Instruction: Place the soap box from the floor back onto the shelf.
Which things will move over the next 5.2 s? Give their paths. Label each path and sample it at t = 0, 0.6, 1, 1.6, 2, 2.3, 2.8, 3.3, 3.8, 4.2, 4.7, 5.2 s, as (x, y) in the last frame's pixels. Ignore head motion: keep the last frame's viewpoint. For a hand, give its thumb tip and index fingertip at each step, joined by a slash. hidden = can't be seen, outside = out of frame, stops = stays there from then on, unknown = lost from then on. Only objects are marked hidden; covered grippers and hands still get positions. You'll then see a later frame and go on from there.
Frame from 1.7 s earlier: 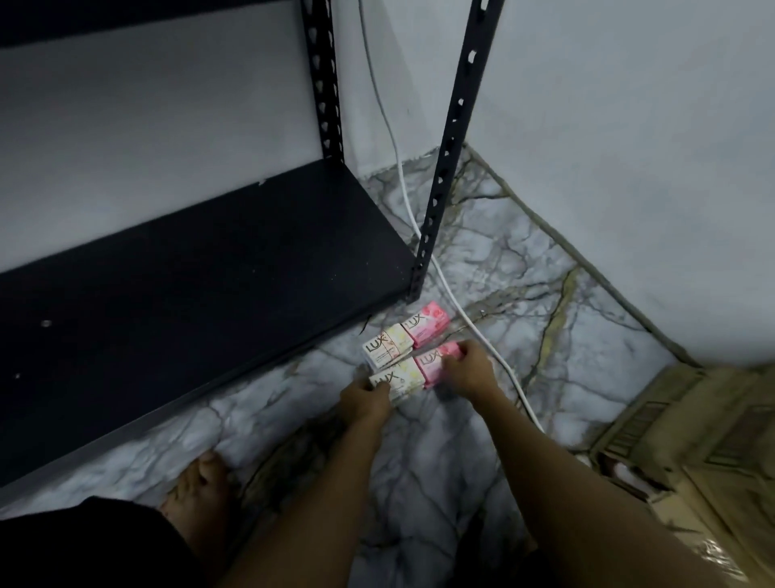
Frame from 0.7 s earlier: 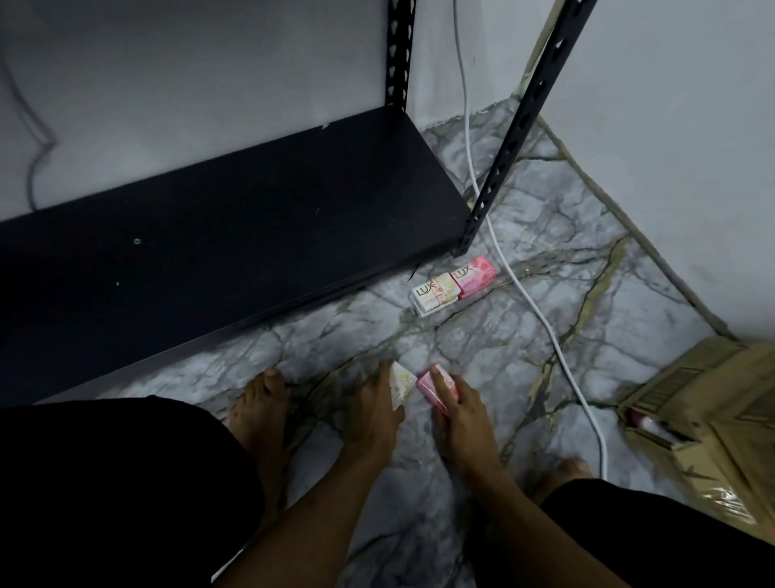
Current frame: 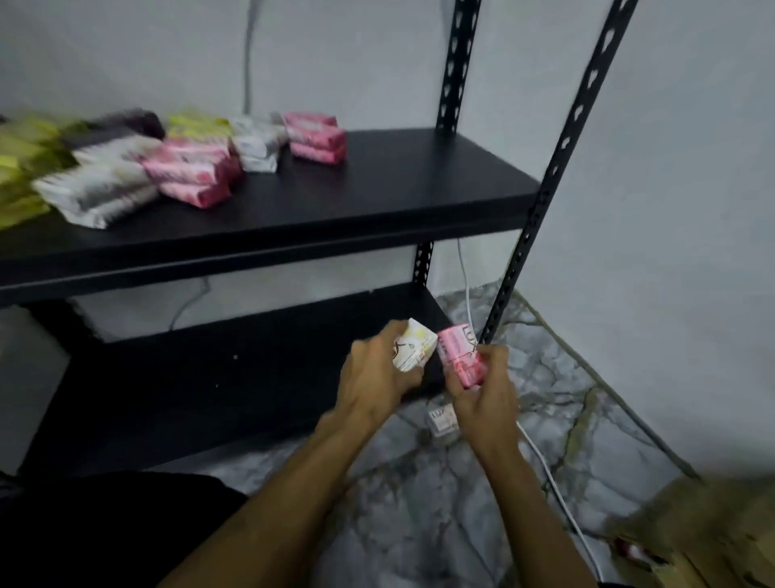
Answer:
white Lux soap stack: (413, 344) (301, 187) (294, 170) (259, 154) (266, 159) stops
pink Lux soap stack: (461, 355) (350, 183) (337, 169) (328, 156) stops
white Lux soap stack: (443, 419) (443, 419) (443, 419) (443, 419) (443, 419) (443, 419) (455, 410) (451, 419) (418, 486) (386, 496) (328, 208) (291, 175)
pink Lux soap stack: (474, 403) (474, 403) (474, 403) (474, 403) (474, 403) (474, 403) (476, 401) (470, 409) (446, 482) (437, 507) (402, 233) (345, 183)
left hand: (421, 373)/(407, 324) (310, 188)/(273, 126) (286, 161)/(267, 141) (308, 166)/(291, 129) (375, 263)/(362, 217) (427, 371)/(416, 338) (463, 421)/(444, 394) (449, 426)/(441, 409) (422, 497)/(411, 474) (400, 518)/(369, 470) (346, 238)/(303, 198) (300, 191)/(259, 138)
right hand: (449, 369)/(470, 358) (343, 197)/(357, 165) (330, 180)/(342, 149) (338, 170)/(363, 130) (446, 279)/(446, 247) (490, 381)/(494, 360) (491, 410)/(482, 384) (478, 416)/(478, 403) (444, 500)/(450, 474) (429, 520)/(442, 494) (390, 251)/(414, 206) (345, 197)/(362, 171)

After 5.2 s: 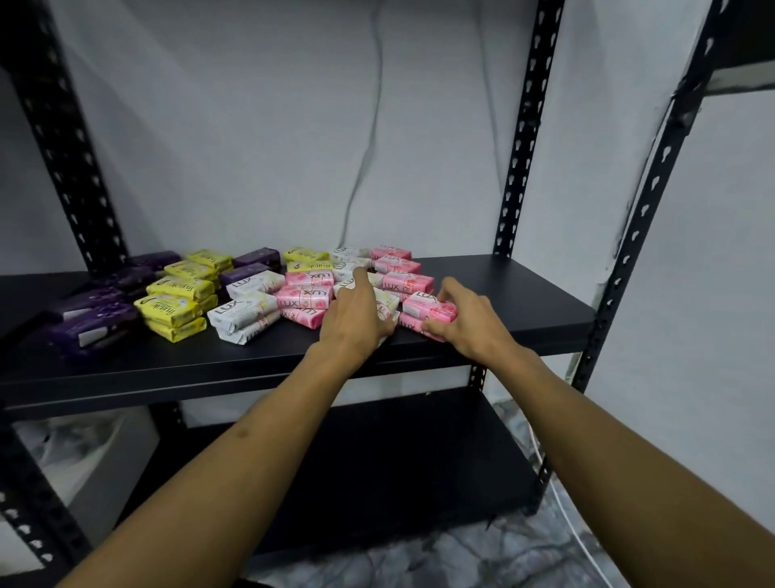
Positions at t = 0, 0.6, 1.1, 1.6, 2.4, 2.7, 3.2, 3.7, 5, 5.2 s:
pink Lux soap stack: (407, 285) (407, 285) (407, 285) (407, 285) (407, 285) (407, 285) (407, 285) (416, 290) (482, 261) (488, 257)
white Lux soap stack: (383, 307) (370, 312) (369, 306) (367, 304) (370, 312) (368, 310) (370, 301) (357, 312) stops
pink Lux soap stack: (427, 315) (416, 304) (413, 302) (413, 300) (423, 272) (421, 287) (446, 291) (481, 289) (494, 240) (500, 234)
left hand: (392, 321)/(365, 282) (386, 323)/(363, 296) (375, 318)/(363, 289) (376, 317)/(362, 282) (403, 296)/(371, 262) (395, 294)/(371, 267) (399, 281)/(392, 269) (411, 297)/(426, 272) (486, 264)/(489, 245) (496, 263)/(490, 236)
right hand: (427, 326)/(442, 307) (414, 313)/(424, 293) (413, 311)/(423, 290) (413, 308)/(424, 274) (429, 289)/(433, 256) (423, 311)/(420, 288) (452, 314)/(447, 288) (483, 313)/(482, 296) (505, 251)/(499, 238) (514, 241)/(519, 223)

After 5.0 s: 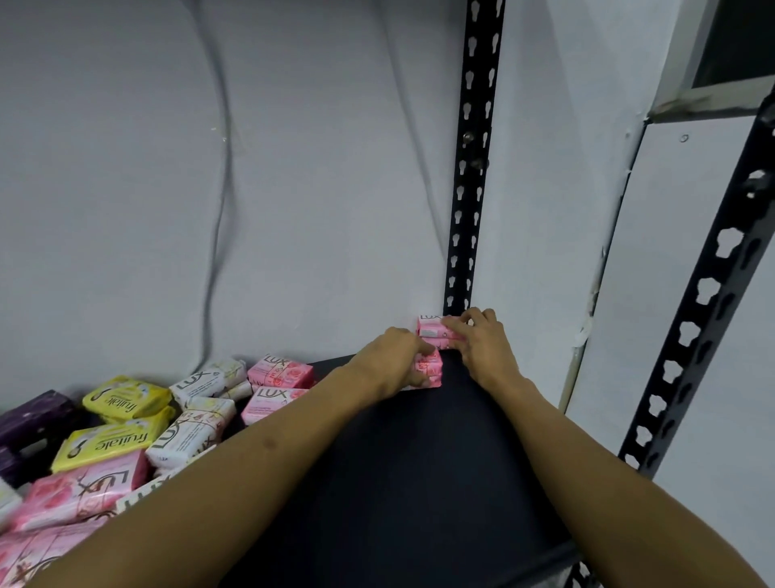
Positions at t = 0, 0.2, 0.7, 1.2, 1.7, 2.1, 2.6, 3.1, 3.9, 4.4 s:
pink Lux soap stack: (423, 369) (431, 364) (441, 364) (453, 350) (455, 350) (458, 346) stops
pink Lux soap stack: (274, 404) (274, 404) (274, 404) (274, 404) (274, 404) (274, 404) (282, 417) (318, 417) (467, 376) (469, 366)
pink Lux soap stack: (281, 373) (281, 373) (281, 373) (281, 373) (281, 373) (281, 373) (290, 374) (289, 377) (403, 400) (463, 405)
left hand: (428, 379)/(431, 343) (443, 378)/(432, 328) (428, 353)/(420, 357) (434, 327)/(419, 318) (433, 329)/(422, 324) (433, 322)/(417, 321) (250, 391)/(297, 359) (255, 394)/(293, 357) (396, 423)/(410, 374) (459, 429)/(449, 354)
right hand: (456, 338)/(447, 319) (467, 330)/(472, 301) (455, 377)/(444, 359) (468, 362)/(457, 340) (465, 364)/(457, 336) (456, 369)/(463, 321) (288, 452)/(298, 400) (340, 441)/(336, 414) (491, 388)/(484, 374) (496, 400)/(498, 374)

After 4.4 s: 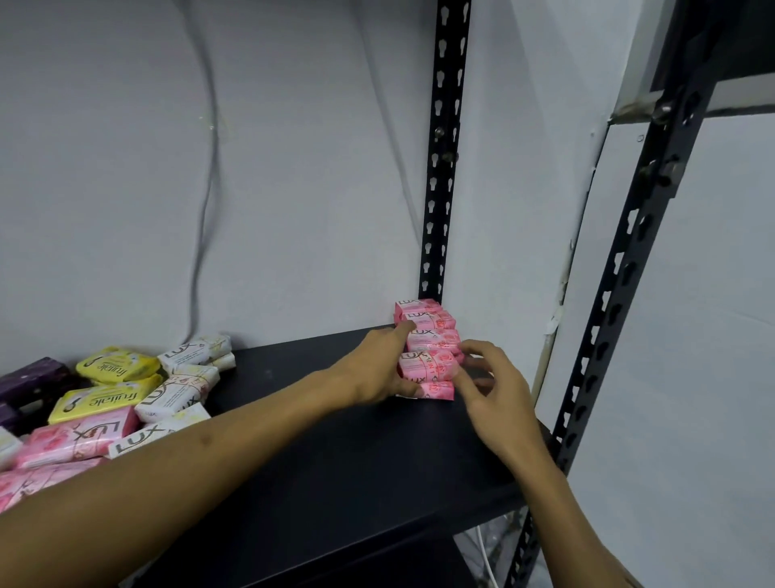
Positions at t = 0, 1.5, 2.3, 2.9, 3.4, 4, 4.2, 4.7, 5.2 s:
white Lux soap stack: (155, 501) (155, 501) (155, 501) (155, 501) (155, 501) (145, 508) (184, 472) (170, 488) (204, 473)
pink Lux soap stack: (434, 339) (442, 338) (449, 333) (445, 340) stops
pink Lux soap stack: (427, 373) (450, 362) (455, 360) (456, 358) (464, 361) stops
pink Lux soap stack: (42, 483) (42, 483) (42, 483) (42, 483) (42, 483) (68, 506) (76, 504) (111, 536) (82, 549)
left hand: (422, 394)/(417, 329) (406, 306)/(402, 317) (416, 305)/(395, 303) (399, 314)/(397, 318) (306, 311)/(298, 312) (26, 583)/(86, 454) (30, 580)/(87, 455) outside/(134, 482) (54, 490)/(88, 389)
right hand: (455, 367)/(457, 344) (452, 376)/(461, 326) (455, 371)/(458, 328) (447, 368)/(468, 318) (338, 390)/(344, 338) (85, 558)/(105, 484) (139, 515)/(153, 458) (111, 537)/(123, 470) outside/(69, 535)

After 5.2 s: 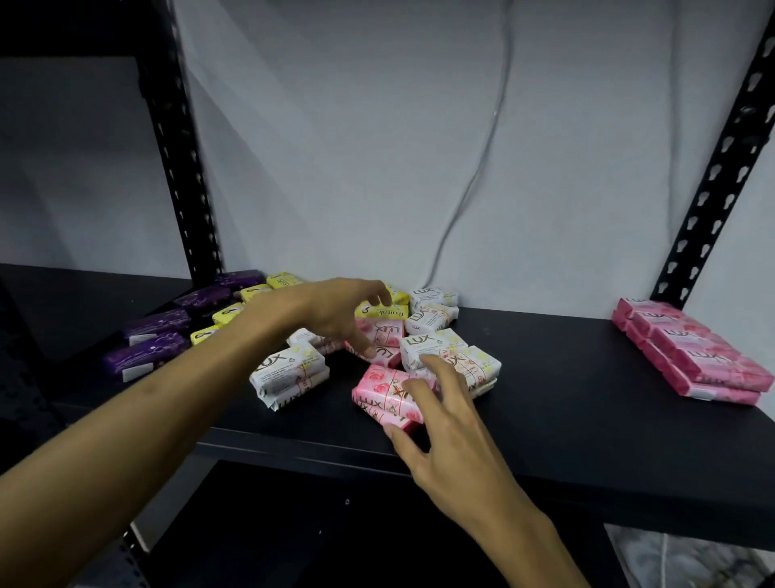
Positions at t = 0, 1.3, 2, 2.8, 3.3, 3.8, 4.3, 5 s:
pink Lux soap stack: (390, 398) (549, 432) (714, 426) (708, 429) (739, 436) (746, 400) outside outside
pink Lux soap stack: (379, 339) (463, 337) (599, 393) (583, 399) (604, 410) (644, 408) (638, 401) outside
left hand: (375, 356)/(389, 300) (463, 373)/(477, 309) (610, 422)/(611, 367) (603, 383)/(627, 381) (593, 443)/(649, 393) (665, 444)/(674, 378) (626, 367)/(634, 360) outside/(761, 436)
right hand: (387, 423)/(396, 383) (559, 467)/(568, 429) (674, 445)/(707, 430) (712, 460)/(716, 419) (702, 453)/(746, 428) (712, 395)/(773, 384) (684, 414)/(726, 390) (733, 476)/outside

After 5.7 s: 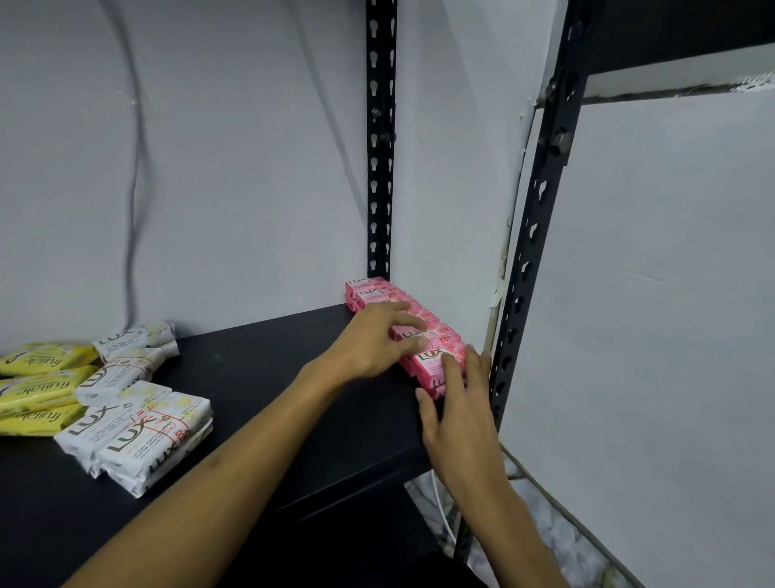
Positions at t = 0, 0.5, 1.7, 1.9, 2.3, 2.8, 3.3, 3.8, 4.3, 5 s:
white Lux soap stack: (107, 424) (107, 424) (94, 427) (122, 425) (230, 383) (246, 361) (265, 344) (280, 340) (319, 319) (327, 293)
white Lux soap stack: (156, 441) (156, 441) (131, 447) (171, 437) (311, 343) (310, 304) (316, 296) stops
left hand: (427, 341)/(427, 327) (425, 342)/(430, 327) (90, 421)/(82, 419) (114, 416)/(114, 412) (217, 370)/(222, 362) (263, 372)/(258, 334) (275, 360)/(274, 325) (246, 328)/(248, 326) (303, 318)/(296, 309) (325, 294)/(316, 290)
right hand: (426, 382)/(442, 345) (437, 383)/(452, 356) (105, 501)/(154, 406) (150, 476)/(181, 414) (296, 362)/(318, 326) (299, 311)/(325, 295) (307, 294)/(331, 277) (284, 357)/(288, 322) (333, 332)/(331, 310) (342, 327)/(339, 298)

